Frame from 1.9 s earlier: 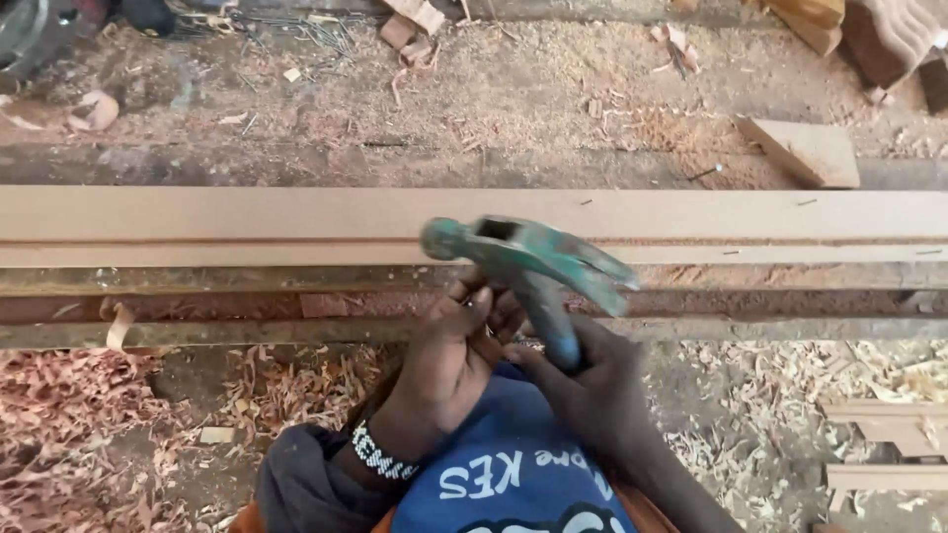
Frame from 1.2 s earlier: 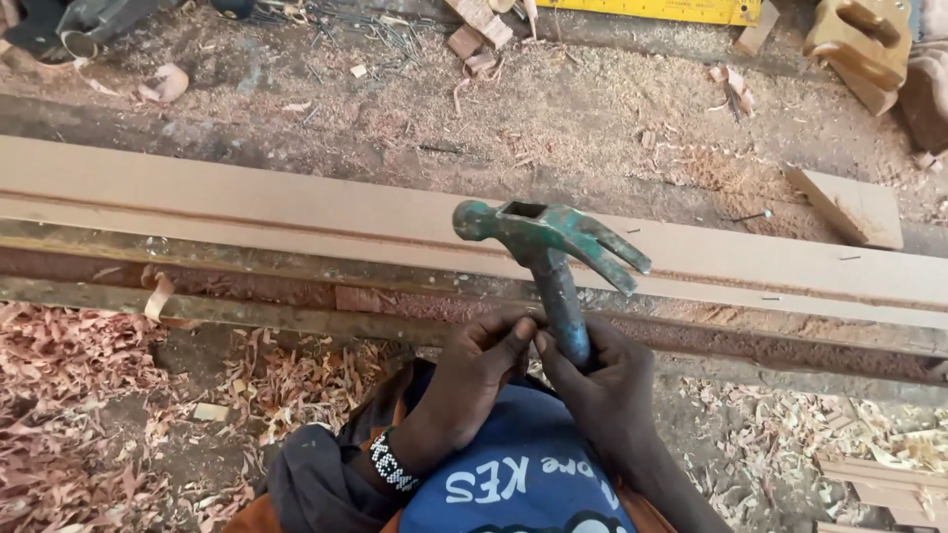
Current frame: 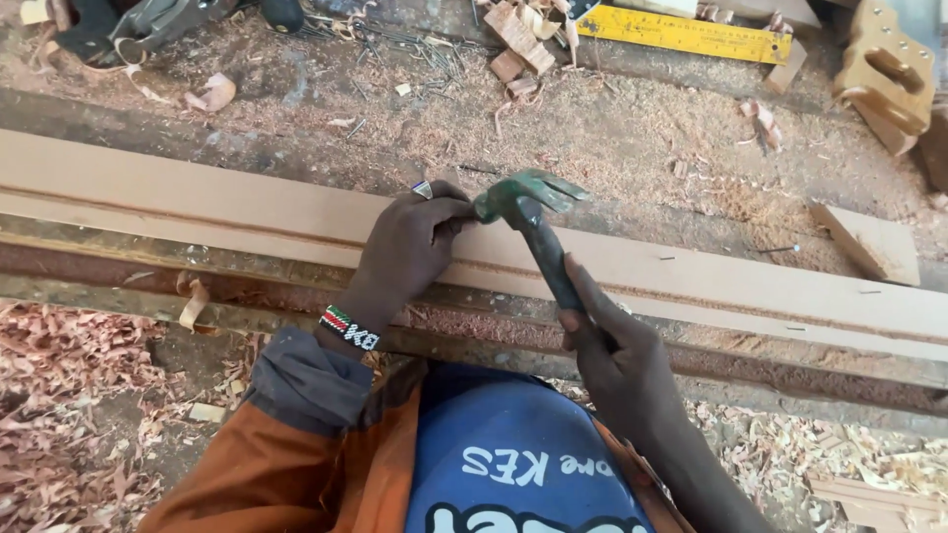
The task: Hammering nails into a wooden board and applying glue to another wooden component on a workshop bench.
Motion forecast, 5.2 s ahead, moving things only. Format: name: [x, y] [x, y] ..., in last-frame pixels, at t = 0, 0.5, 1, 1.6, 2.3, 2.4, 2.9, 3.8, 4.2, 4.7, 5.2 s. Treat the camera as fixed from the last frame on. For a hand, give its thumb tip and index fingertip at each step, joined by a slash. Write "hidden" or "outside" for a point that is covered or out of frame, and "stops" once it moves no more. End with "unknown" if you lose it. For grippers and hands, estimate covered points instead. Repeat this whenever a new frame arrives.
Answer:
green claw hammer: [542, 244] [551, 242] [457, 260] [489, 231] [500, 273] [491, 278] [434, 287] [535, 310] [585, 324] [613, 325] [501, 243]
small nail: [477, 219] hidden hidden hidden hidden hidden [646, 237] stops
small nail: hidden hidden [429, 315] [404, 285] [375, 252] [377, 255] [377, 250] hidden hidden hidden hidden
small nail: hidden hidden hidden hidden hidden hidden hidden hidden hidden [410, 103] [344, 167]
long grooved wooden board: [481, 252] [481, 252] [481, 252] [481, 252] [481, 252] [481, 252] [481, 252] [453, 235] stops
left hand: [455, 221]/[473, 209] [380, 191]/[373, 164] [411, 302]/[411, 261] [436, 318]/[458, 282] [365, 256]/[373, 252] [361, 258]/[373, 256] [355, 258]/[365, 252] [448, 265]/[434, 185] [420, 76]/[407, 74] [410, 111]/[409, 102] [339, 165]/[350, 163]
right hand: [572, 323]/[576, 261] [553, 320]/[566, 283] [428, 323]/[442, 320] [456, 319]/[461, 317] [508, 349]/[502, 342] [498, 355]/[503, 311] [456, 377]/[468, 316] [533, 391]/[561, 345] [583, 399]/[611, 355] [615, 394]/[637, 349] [509, 327]/[528, 264]

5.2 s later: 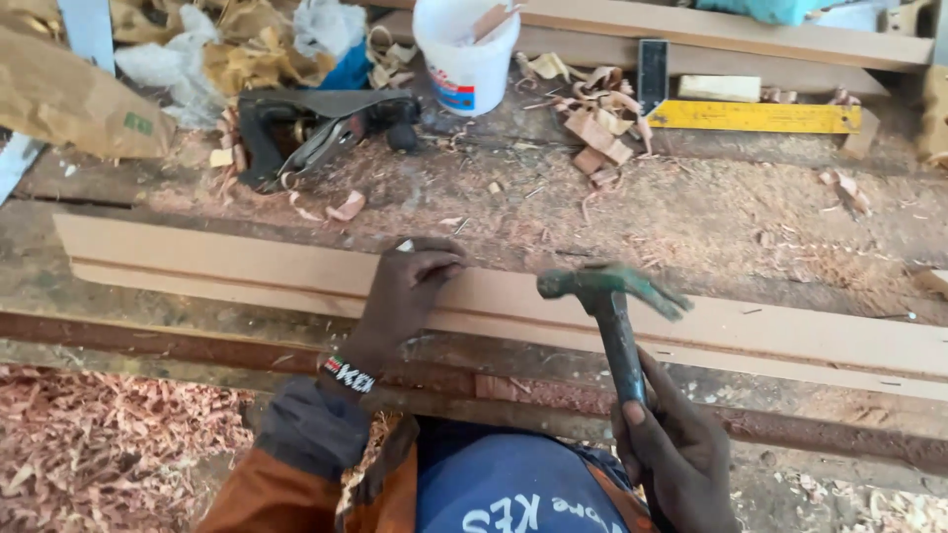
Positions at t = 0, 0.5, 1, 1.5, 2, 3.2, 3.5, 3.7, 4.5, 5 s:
green claw hammer: [615, 329] [521, 289] [517, 294] [568, 372] [629, 391] [460, 346] [432, 336] [418, 319] [548, 356] [595, 321]
left hand: [461, 264]/[466, 259] [448, 278]/[464, 267] [402, 265]/[418, 218] [495, 191]/[480, 197] [523, 191]/[511, 188] [371, 308]/[376, 302] [368, 311]/[379, 306] [371, 313]/[380, 308] [469, 227]/[454, 235] [493, 336]/[436, 338]
right hand: [633, 409]/[641, 346] [545, 377]/[549, 317] [533, 371]/[540, 312] [588, 447]/[598, 403] [635, 472]/[648, 435] [490, 422]/[498, 364] [462, 416]/[466, 357] [457, 394]/[455, 340] [540, 458]/[578, 395] [565, 415]/[617, 366]

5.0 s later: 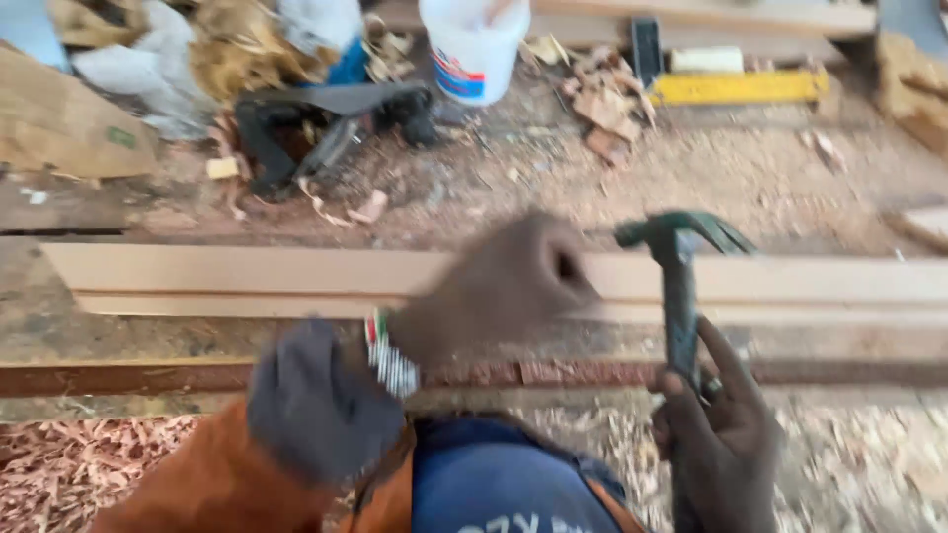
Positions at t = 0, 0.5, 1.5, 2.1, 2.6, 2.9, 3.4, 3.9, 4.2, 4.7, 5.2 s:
green claw hammer: [678, 284] [649, 273] [462, 273] [362, 264] [393, 229] [388, 267] [531, 307] [614, 333] [584, 319] [470, 310] [460, 323]
small nail: hidden hidden [317, 246] [329, 257] [450, 265] stops
left hand: [603, 308]/[559, 315] [866, 469]/[877, 462] [311, 246]/[319, 248] [309, 265]/[325, 261] [248, 248]/[271, 219] [269, 238]/[265, 208] [429, 289]/[423, 232] [475, 187]/[491, 157] [372, 187]/[401, 191] [376, 304]/[381, 301] [342, 302]/[377, 285]
right hand: [668, 375]/[702, 324] [655, 333]/[672, 282] [471, 360]/[493, 299] [386, 351]/[399, 289] [400, 338]/[430, 274] [409, 343]/[417, 293] [526, 386]/[549, 340] [602, 415]/[630, 370] [579, 400]/[604, 355] [490, 393]/[500, 338] [487, 411]/[493, 355]

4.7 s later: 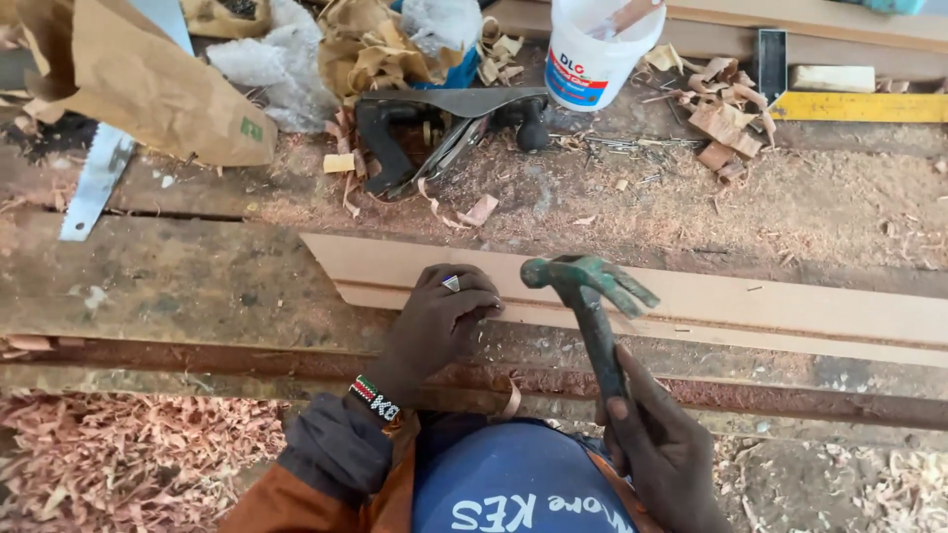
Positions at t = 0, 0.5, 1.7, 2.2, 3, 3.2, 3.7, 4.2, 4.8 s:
green claw hammer: [592, 321] [582, 334] [679, 398] [643, 355] [400, 260] [372, 254] [392, 234] [658, 307] [791, 400]
left hand: [494, 308]/[498, 305] [457, 302]/[495, 288] [636, 171]/[654, 179] [450, 185]/[457, 183] [345, 248]/[344, 244] [342, 247]/[345, 245] [304, 244]/[325, 228] [491, 183]/[487, 200] [637, 169]/[637, 173]
right hand: [614, 407]/[623, 353] [614, 426]/[618, 370] [684, 474]/[694, 450] [658, 431]/[674, 408] [442, 324]/[434, 268] [417, 314]/[405, 259] [429, 302]/[432, 248] [652, 397]/[681, 349] [771, 483]/[803, 448]

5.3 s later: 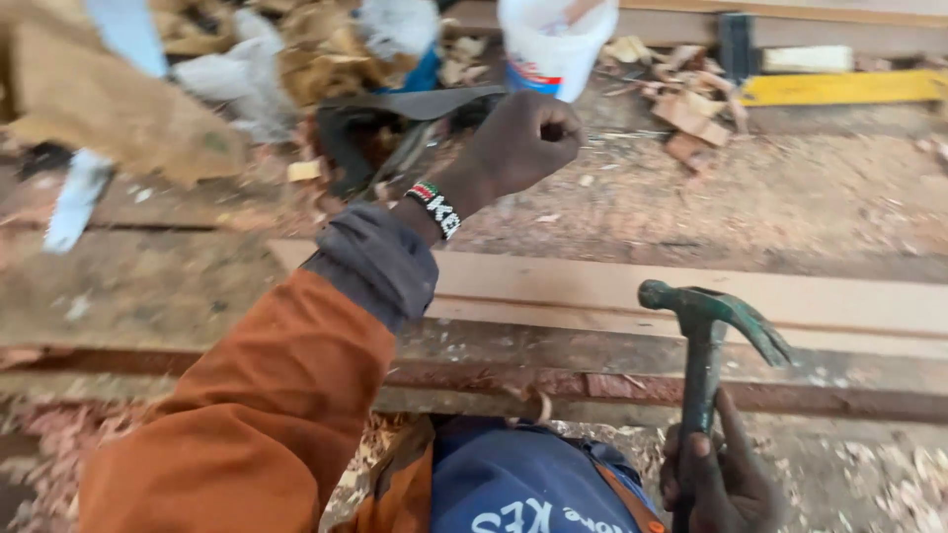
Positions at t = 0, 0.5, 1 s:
green claw hammer: [704, 352] [595, 308] [423, 306]
small nail: hidden [279, 267] [317, 293]
left hand: [572, 141]/[561, 160] [278, 273]/[279, 265] [313, 296]/[317, 289]
right hand: [699, 439]/[723, 392] [603, 390]/[627, 337] [455, 387]/[463, 322]

